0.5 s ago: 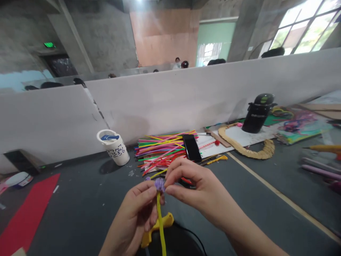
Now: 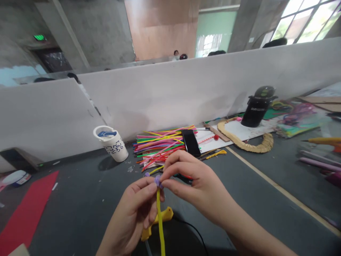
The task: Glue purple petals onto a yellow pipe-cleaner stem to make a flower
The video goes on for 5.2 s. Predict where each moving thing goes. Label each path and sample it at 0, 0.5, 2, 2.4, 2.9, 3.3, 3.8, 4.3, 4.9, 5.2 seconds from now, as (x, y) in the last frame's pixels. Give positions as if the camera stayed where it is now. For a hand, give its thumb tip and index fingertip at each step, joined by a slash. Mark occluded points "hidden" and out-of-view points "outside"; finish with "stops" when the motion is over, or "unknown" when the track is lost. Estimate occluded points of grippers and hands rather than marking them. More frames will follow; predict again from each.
yellow pipe-cleaner stem with purple flower head: (159, 201) (157, 201) (160, 210) (151, 200) (160, 199) (161, 198) (160, 200) (162, 201) (162, 205) (162, 207)
left hand: (161, 182)/(162, 189) (160, 184)/(160, 190) (159, 198)/(155, 191) (149, 185)/(157, 194) (155, 180)/(163, 187) (157, 182)/(161, 185) (156, 183)/(161, 187) (158, 186)/(161, 187) (162, 192)/(161, 189) (163, 194)/(158, 190)
right hand: (163, 180)/(160, 185) (161, 181)/(161, 190) (162, 196)/(158, 191) (163, 185)/(159, 181) (160, 181)/(159, 179) (160, 182)/(157, 182) (161, 187)/(158, 180) (161, 189)/(159, 179) (161, 190)/(158, 187) (159, 193)/(157, 187)

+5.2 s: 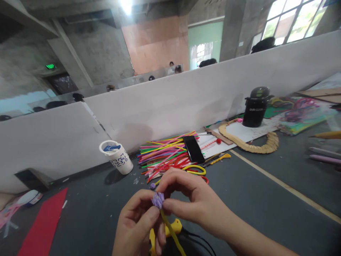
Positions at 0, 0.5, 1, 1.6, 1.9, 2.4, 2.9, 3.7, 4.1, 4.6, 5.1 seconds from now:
yellow pipe-cleaner stem with purple flower head: (165, 218) (162, 215) (149, 207) (130, 210) (128, 228) (126, 215) (130, 215) (129, 215) (129, 216) (130, 214) (118, 201)
yellow hot glue gun: (168, 230) (168, 230) (168, 230) (146, 241) (167, 192) (164, 212) (158, 246) (164, 233) (168, 229) (171, 224) (183, 210)
left hand: (164, 205)/(162, 201) (161, 200)/(164, 202) (152, 194)/(152, 208) (130, 194)/(133, 200) (126, 216)/(130, 217) (126, 203)/(131, 209) (129, 202)/(135, 199) (128, 204)/(136, 200) (128, 204)/(136, 199) (129, 201)/(135, 201) (115, 185)/(114, 188)
right hand: (162, 204)/(159, 198) (161, 200)/(162, 195) (165, 210)/(161, 210) (153, 235)/(150, 225) (164, 199)/(163, 194) unknown

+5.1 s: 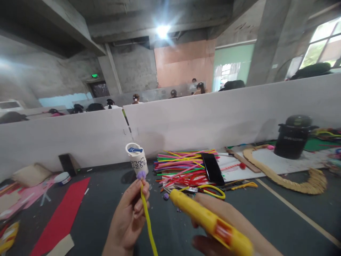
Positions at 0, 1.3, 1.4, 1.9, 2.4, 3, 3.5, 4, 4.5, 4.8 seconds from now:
yellow pipe-cleaner stem with purple flower head: (143, 198) (152, 203) (159, 205) (184, 221) (186, 222) (187, 223) (186, 225) stops
yellow hot glue gun: (209, 222) (197, 232) stops
small purple petal: hidden (177, 187) (184, 189) (196, 205) (193, 205) (192, 206) hidden hidden hidden hidden
left hand: (140, 183)/(143, 185) (157, 189)/(154, 197) (164, 192)/(161, 201) (188, 207)/(189, 212) (192, 209)/(192, 212) (192, 209)/(191, 213) (186, 209)/(189, 213) (185, 208)/(188, 213) (189, 209)/(186, 212) (188, 208)/(186, 213)
right hand: (192, 234)/(189, 226) (180, 191)/(177, 189) (185, 192)/(181, 190) (198, 201)/(201, 209) (194, 201)/(198, 208) (192, 201)/(195, 207) (196, 206)/(193, 212) (195, 207)/(190, 211) stops

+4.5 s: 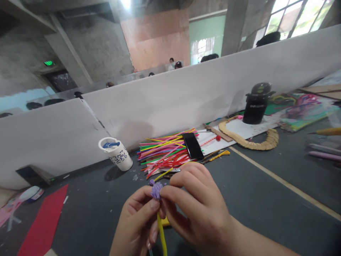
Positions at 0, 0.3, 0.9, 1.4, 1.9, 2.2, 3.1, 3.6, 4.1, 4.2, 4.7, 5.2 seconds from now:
yellow pipe-cleaner stem with purple flower head: (158, 214) (158, 214) (159, 214) (159, 214) (160, 214) (155, 201) (164, 199) (163, 197) (162, 180) (163, 182) (168, 186) (167, 191)
left hand: (161, 196)/(161, 199) (161, 195)/(161, 199) (164, 196)/(161, 200) (163, 196)/(162, 201) (163, 195)/(161, 199) (154, 192)/(149, 184) (155, 205)/(154, 193) (153, 199)/(155, 191) (147, 191)/(141, 185) (150, 193)/(143, 186) (158, 193)/(151, 187) (156, 193)/(152, 188)
right hand: (165, 195)/(160, 199) (166, 194)/(162, 199) (165, 197)/(160, 201) (166, 194)/(162, 200) (172, 193)/(162, 199) (156, 203)/(156, 196) (169, 198)/(168, 211) (163, 201)/(160, 198) (161, 202)/(160, 212) (158, 198)/(158, 204) (163, 191)/(162, 198) (163, 194)/(163, 204)

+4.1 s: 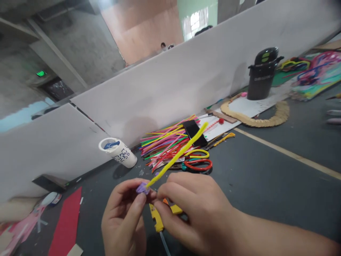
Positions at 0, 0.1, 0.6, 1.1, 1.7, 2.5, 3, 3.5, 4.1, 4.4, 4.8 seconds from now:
yellow pipe-cleaner stem with purple flower head: (159, 175) (160, 177) (166, 181) (165, 186) (164, 186) (166, 179) (158, 186) (159, 186) (161, 191) (161, 193) (158, 197)
left hand: (145, 189)/(139, 183) (147, 191)/(140, 184) (156, 189)/(148, 184) (154, 189)/(149, 185) (152, 190)/(147, 186) (135, 192)/(139, 192) (150, 196)/(145, 187) (145, 203)/(139, 192) (143, 205)/(140, 194) (142, 205)/(139, 195) (141, 208)/(127, 191)
right hand: (159, 198)/(160, 208) (157, 194)/(158, 200) (161, 186)/(160, 194) (161, 189)/(161, 200) (160, 189)/(160, 199) (160, 182)/(163, 185) (156, 179)/(158, 183) (157, 189)/(158, 188) (157, 197)/(157, 196) (155, 198)/(155, 197) (167, 197)/(161, 207)

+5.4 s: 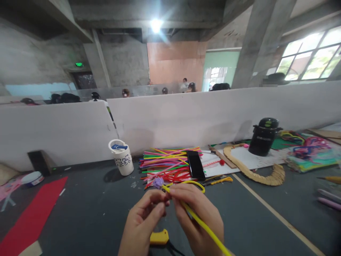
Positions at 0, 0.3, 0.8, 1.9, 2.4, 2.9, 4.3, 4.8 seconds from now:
yellow pipe-cleaner stem with purple flower head: (170, 191) (161, 201) (133, 192) (157, 224) (147, 225) (142, 219) (165, 229) (176, 229)
yellow hot glue gun: (157, 238) (157, 238) (157, 238) (157, 238) (157, 238) (146, 235) hidden hidden
left hand: (165, 201)/(165, 200) (162, 204)/(167, 200) (134, 181)/(136, 185) (157, 195)/(150, 211) (156, 200)/(147, 209) (154, 197)/(143, 209) (167, 228)/(173, 232) unknown
right hand: (176, 201)/(169, 196) (173, 208)/(161, 206) outside/(139, 252) (151, 239)/(153, 252) (156, 254)/(150, 249) (149, 215)/(146, 207) (170, 219)/(177, 209) (174, 234)/(179, 222)

